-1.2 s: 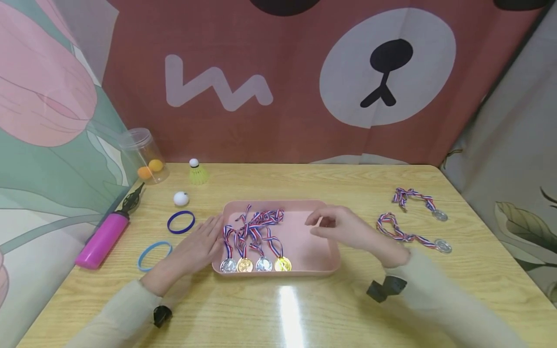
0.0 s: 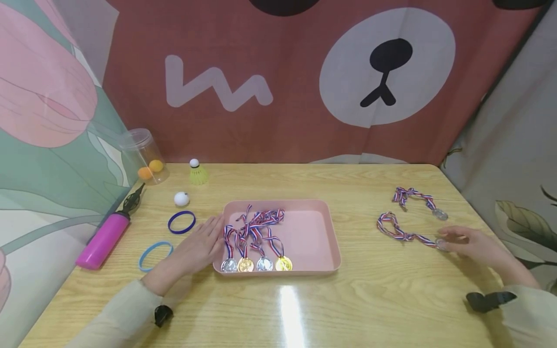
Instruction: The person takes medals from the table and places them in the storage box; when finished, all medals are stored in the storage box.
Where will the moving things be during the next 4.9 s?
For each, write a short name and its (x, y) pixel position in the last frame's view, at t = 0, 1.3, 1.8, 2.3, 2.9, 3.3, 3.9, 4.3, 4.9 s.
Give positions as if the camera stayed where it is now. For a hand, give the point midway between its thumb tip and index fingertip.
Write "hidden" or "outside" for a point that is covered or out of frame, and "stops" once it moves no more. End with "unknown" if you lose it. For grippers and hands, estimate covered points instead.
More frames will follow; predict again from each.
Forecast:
silver medal with striped ribbon: (441, 245) (444, 243) (438, 236) (429, 209) (402, 184) (365, 191) (324, 207) (309, 219) (303, 250)
right hand: (442, 239) (444, 245) (441, 229) (435, 206) (411, 178) (371, 184) (327, 201) (311, 213) (305, 244)

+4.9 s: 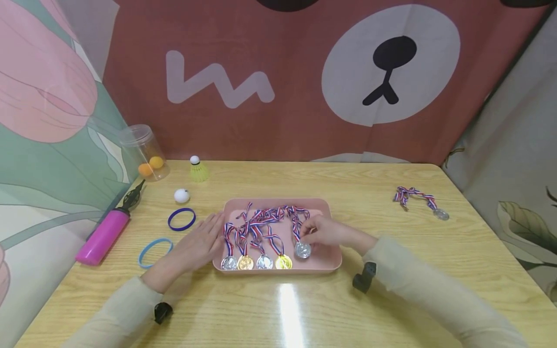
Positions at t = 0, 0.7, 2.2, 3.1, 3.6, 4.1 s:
silver medal with striped ribbon: (303, 249) (303, 262) stops
right hand: (305, 243) (307, 257) (362, 201) (442, 197) (442, 209) (442, 213)

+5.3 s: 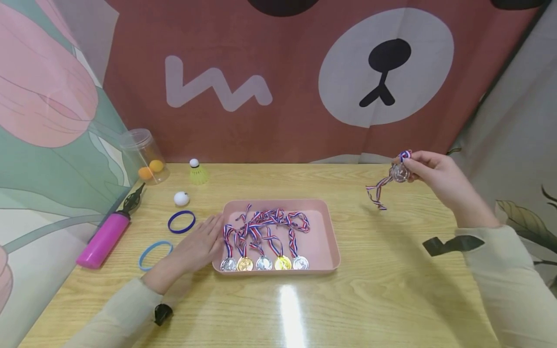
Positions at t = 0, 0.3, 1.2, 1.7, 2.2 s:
silver medal with striped ribbon: (399, 172) (378, 172) (327, 215) (322, 242) hidden
right hand: (405, 165) (382, 164) (326, 207) (323, 234) unknown

